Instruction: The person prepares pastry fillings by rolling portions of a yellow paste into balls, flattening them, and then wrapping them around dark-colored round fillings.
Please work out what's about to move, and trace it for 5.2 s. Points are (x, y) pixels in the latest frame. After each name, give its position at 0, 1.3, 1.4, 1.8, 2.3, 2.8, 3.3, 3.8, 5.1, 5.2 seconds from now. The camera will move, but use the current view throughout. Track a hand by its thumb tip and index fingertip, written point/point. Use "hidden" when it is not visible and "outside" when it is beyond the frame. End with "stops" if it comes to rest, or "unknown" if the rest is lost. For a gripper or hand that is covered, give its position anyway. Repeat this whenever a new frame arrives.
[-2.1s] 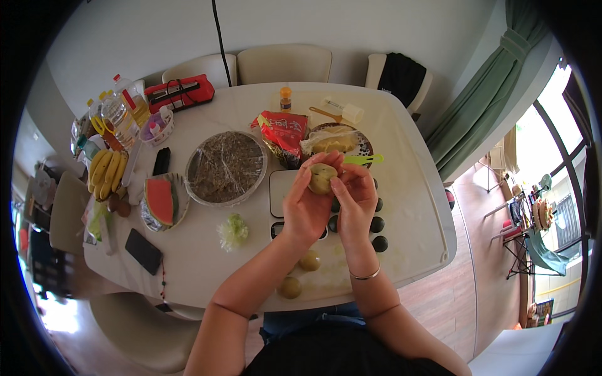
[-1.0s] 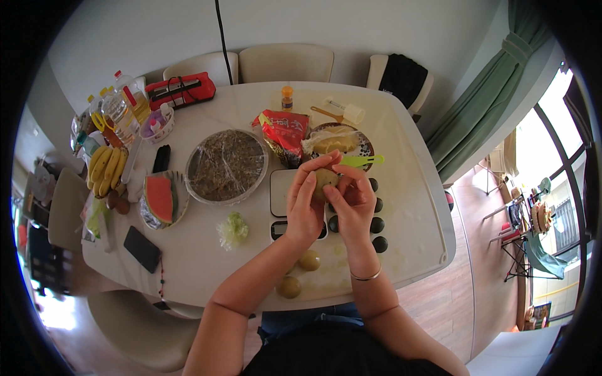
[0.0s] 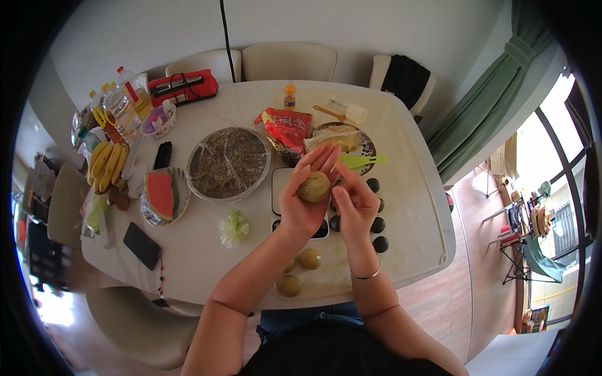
yellow dough ball: (313, 186) (315, 191) (315, 191) (317, 188) (315, 186) (314, 184) (317, 179) (321, 180) (329, 215) (329, 214)
left hand: (302, 165)/(319, 146) (301, 158)/(328, 142) (303, 159)/(329, 142) (306, 156)/(331, 151) (308, 157)/(332, 155) (295, 157)/(326, 151) (303, 156)/(323, 153) (305, 158)/(323, 150) (296, 167)/(331, 154) (297, 171)/(330, 154)
right hand: (330, 187)/(336, 169) (314, 200)/(319, 180) (315, 198)/(320, 180) (319, 191)/(320, 174) (317, 190)/(316, 172) (317, 198)/(322, 175) (325, 185)/(325, 171) (324, 181)/(328, 163) (329, 211)/(314, 200) (316, 212)/(305, 191)

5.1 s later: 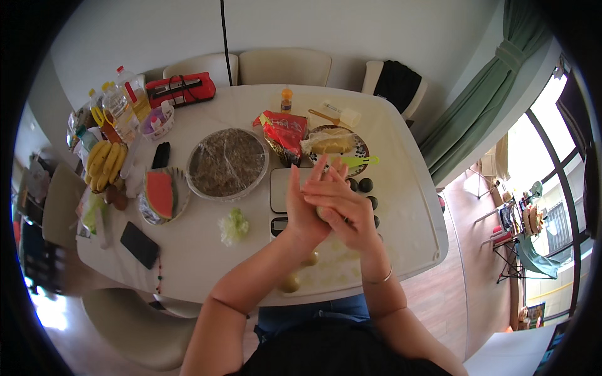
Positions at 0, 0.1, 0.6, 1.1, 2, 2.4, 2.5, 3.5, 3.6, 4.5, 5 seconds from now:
yellow dough ball: (325, 211) (325, 209) (325, 200) (332, 189) (316, 201) (321, 200) (316, 204) (305, 204) (304, 204) (323, 203) (325, 202)
left hand: (294, 165)/(327, 153) (295, 168)/(325, 153) (299, 167)/(334, 163) (294, 159)/(335, 153) (260, 157)/(282, 130) (269, 164)/(284, 130) (263, 161)/(276, 127) (274, 155)/(294, 134) (284, 167)/(306, 142) (287, 165)/(319, 153) (283, 169)/(300, 148)
right hand: (326, 206)/(312, 195) (314, 206)/(303, 187) (319, 172)/(312, 148) (343, 157)/(337, 134) (330, 175)/(319, 150) (344, 167)/(329, 144) (338, 178)/(322, 152) (292, 190)/(292, 164) (282, 194)/(284, 160) (377, 175)/(323, 155) (361, 156)/(326, 140)

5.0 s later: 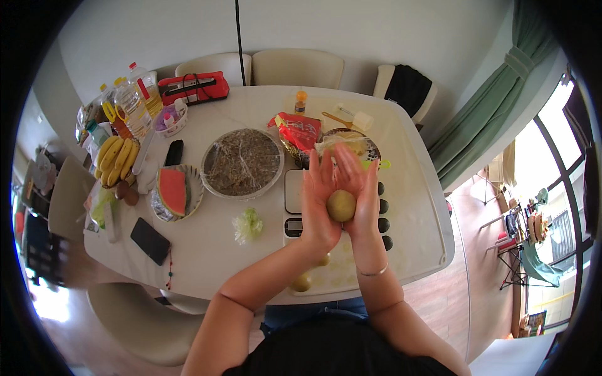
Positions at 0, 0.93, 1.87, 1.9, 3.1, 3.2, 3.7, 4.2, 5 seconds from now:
yellow dough ball: (341, 205) hidden (346, 213) (348, 213) (352, 219) (348, 216) (352, 218) (342, 203) (351, 203)
left hand: (302, 171)/(318, 151) (303, 167)/(321, 149) (314, 177)/(342, 165) (316, 177)/(345, 166) (308, 180)/(318, 153) (314, 185)/(320, 159) (327, 188)/(339, 174) (306, 171)/(324, 154) (318, 181)/(327, 165)
right hand: (377, 161)/(343, 144) (338, 191)/(328, 170) (404, 196)/(350, 166) (409, 193)/(354, 165) (385, 200)/(352, 184) (396, 190)/(361, 169) (374, 182)/(363, 160) (375, 170)/(349, 151) (381, 188)/(350, 178)

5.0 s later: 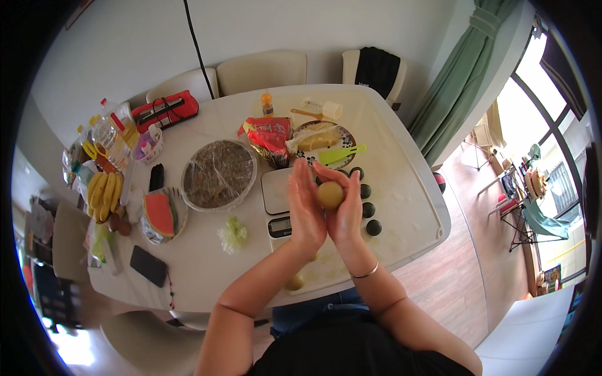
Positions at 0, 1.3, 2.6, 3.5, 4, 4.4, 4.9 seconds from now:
yellow dough ball: (329, 195) (330, 211) (317, 214) (335, 199) (327, 214) (315, 205) (328, 198)
left hand: (290, 178)/(299, 161) (284, 176)/(299, 164) (286, 173)/(315, 156) (301, 173)/(331, 161) (278, 171)/(308, 155) (283, 163)/(318, 147) (306, 171)/(340, 164)
right hand: (357, 173)/(323, 169) (357, 187)/(317, 193) (302, 201)/(293, 181) (370, 157)/(338, 150) (360, 190)/(311, 203) (313, 176)/(299, 168) (343, 154)/(320, 149)

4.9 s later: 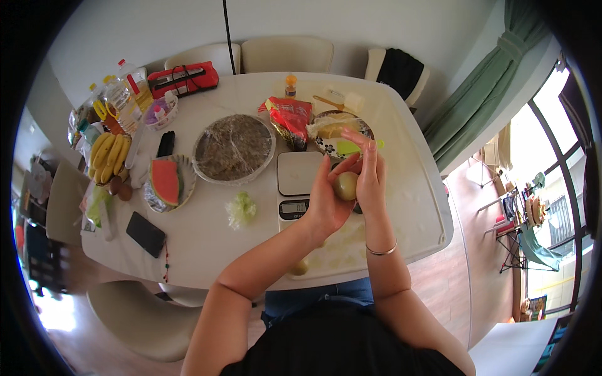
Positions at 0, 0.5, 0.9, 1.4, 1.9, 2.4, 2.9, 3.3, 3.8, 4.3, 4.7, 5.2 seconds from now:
yellow dough ball: (347, 185) (349, 180) (364, 195) (326, 264) stops
green plastic spatula: (356, 146) (356, 146) (356, 146) (356, 146) (356, 146) (356, 146) (356, 148) (342, 133) (337, 131) (329, 129) (320, 127) (316, 118)
clear plastic wrap over yellow paste: (333, 124) (333, 124) (333, 124) (333, 124) (333, 124) (333, 124) (330, 122) (325, 123) (320, 121) (316, 122) (309, 120) (307, 121)
left hand: (326, 155)/(359, 154) (322, 160)/(353, 162) (323, 144)/(354, 150) (290, 126)/(328, 123) (297, 128)/(328, 128) (285, 125)/(303, 124) (315, 133)/(310, 125) (310, 139)/(303, 132) (310, 125)/(304, 122) (302, 127)/(298, 122) stops
right hand: (369, 144)/(344, 136) (345, 198)/(353, 164) (359, 209)/(368, 177) (328, 277)/(331, 254) (323, 273)/(329, 249) (348, 244)/(352, 233) (372, 142)/(377, 146) (344, 117)/(349, 120) (337, 116)/(340, 124) (330, 118)/(332, 126) (320, 117)/(325, 121) (311, 116)/(317, 119)

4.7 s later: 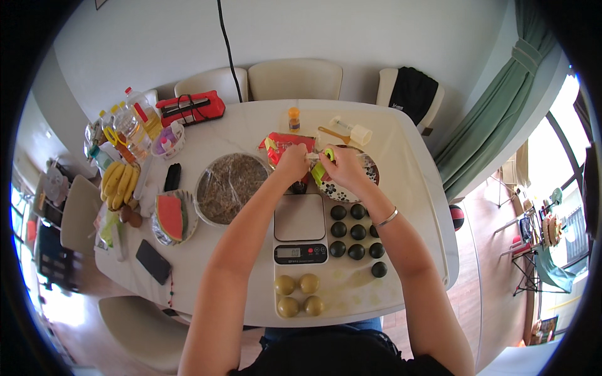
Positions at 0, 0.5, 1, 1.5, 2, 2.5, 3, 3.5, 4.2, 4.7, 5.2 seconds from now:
green plastic spatula: (322, 166) (317, 157) (325, 170) (324, 168) (332, 159) (329, 153) (327, 149) (337, 161) (330, 155) (344, 158) (341, 156)
clear plastic wrap over yellow paste: (313, 156) (310, 157) (318, 157) (317, 157) (321, 155) (320, 152) (319, 151) (325, 150) (320, 150) (325, 150) (327, 151)
left hand: (306, 159)/(303, 155) (308, 160)/(305, 158) (309, 159)/(306, 158) (309, 159)/(306, 158) (307, 157)/(305, 155) (316, 172)/(313, 161) (319, 185)/(314, 158) (318, 183)/(312, 159) (320, 186)/(313, 154) (320, 185)/(312, 156) (317, 183)/(318, 167)
right hand: (322, 155)/(328, 159) (312, 154)/(319, 157) (323, 163)/(330, 168) (321, 166)/(325, 168) (334, 153)/(337, 156) (326, 148)/(329, 149) (320, 144)/(325, 145) (336, 161)/(337, 160) (329, 152)/(329, 154) (342, 149)/(346, 156) (339, 148)/(340, 154)

